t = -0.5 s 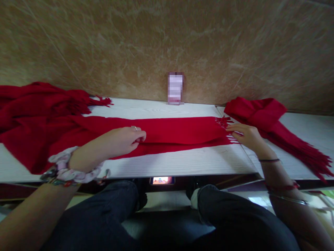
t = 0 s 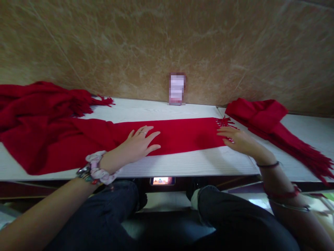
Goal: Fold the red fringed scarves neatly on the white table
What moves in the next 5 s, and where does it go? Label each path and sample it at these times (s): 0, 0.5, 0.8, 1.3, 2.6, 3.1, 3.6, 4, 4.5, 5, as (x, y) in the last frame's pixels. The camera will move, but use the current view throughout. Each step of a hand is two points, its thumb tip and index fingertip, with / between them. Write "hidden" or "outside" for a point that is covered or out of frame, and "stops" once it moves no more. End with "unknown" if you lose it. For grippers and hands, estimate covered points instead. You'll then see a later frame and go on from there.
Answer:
red fringed scarf: (116, 134) (117, 125) (115, 123) (123, 125) stops
left hand: (158, 146)/(158, 134) (151, 137)/(154, 126) (153, 134)/(154, 125) (171, 127)/(172, 119) unknown
right hand: (221, 137)/(213, 135) (204, 136)/(201, 129) (226, 129)/(224, 125) (218, 124)/(215, 126) (222, 121)/(217, 121) (213, 119)/(209, 120) (210, 119)/(207, 119) (215, 121)/(213, 121) (223, 120)/(219, 120) (219, 118)/(215, 117)

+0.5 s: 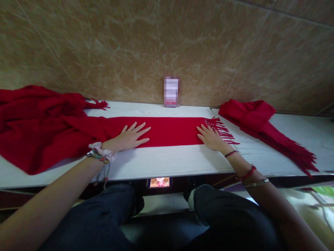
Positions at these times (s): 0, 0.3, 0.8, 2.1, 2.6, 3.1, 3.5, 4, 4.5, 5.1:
left hand: (147, 140)/(150, 128) (149, 137)/(150, 127) (167, 129)/(167, 121) unknown
right hand: (199, 137)/(196, 131) (220, 130)/(218, 125) (212, 125)/(210, 127) (216, 122)/(211, 122) (208, 120)/(204, 121) (205, 120)/(201, 121) (210, 122)/(208, 122) (217, 121)/(213, 121) (213, 120)/(209, 119) (215, 123)/(211, 123)

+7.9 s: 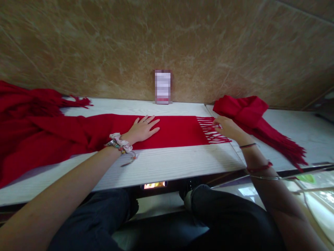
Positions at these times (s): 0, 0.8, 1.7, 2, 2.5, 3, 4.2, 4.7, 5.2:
right hand: (215, 127)/(211, 127) (218, 135)/(215, 139) (215, 131)/(211, 133) (222, 133)/(219, 137) (201, 128)/(199, 129) (193, 120)/(190, 114) (191, 126)/(188, 120) (179, 119)/(178, 110) (199, 122)/(198, 117)

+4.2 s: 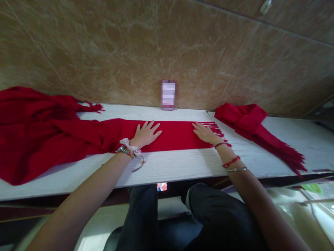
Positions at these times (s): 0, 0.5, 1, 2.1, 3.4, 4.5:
right hand: (194, 131)/(191, 125) (183, 124)/(182, 116) (202, 127)/(200, 122) (174, 139)/(169, 130) (177, 140)/(174, 138) (182, 141)/(179, 146)

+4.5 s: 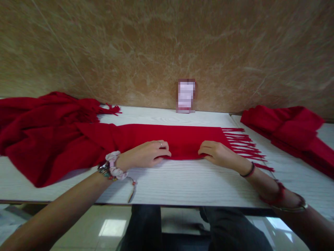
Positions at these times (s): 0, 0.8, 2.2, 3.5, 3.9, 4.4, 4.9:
left hand: (164, 156)/(170, 157) (173, 167)/(184, 159) (173, 157)/(173, 137) (173, 156)/(171, 134) (170, 147)/(169, 131) unknown
right hand: (201, 152)/(197, 156) (201, 161)/(190, 159) (207, 149)/(203, 141) (210, 134)/(208, 127) (199, 145)/(196, 130) (219, 150)/(212, 140) (211, 141)/(208, 129)

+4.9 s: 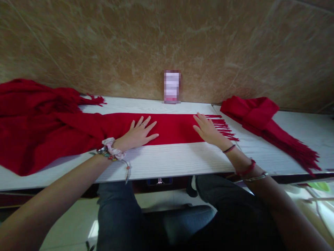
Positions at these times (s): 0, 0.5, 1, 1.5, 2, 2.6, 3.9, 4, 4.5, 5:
red fringed scarf: (113, 126) (113, 127) (113, 126) (112, 126) (111, 126) (109, 127) (106, 132) (107, 132) (106, 132) (109, 133)
right hand: (194, 127)/(192, 117) (211, 129)/(208, 123) (182, 128)/(180, 117) unknown

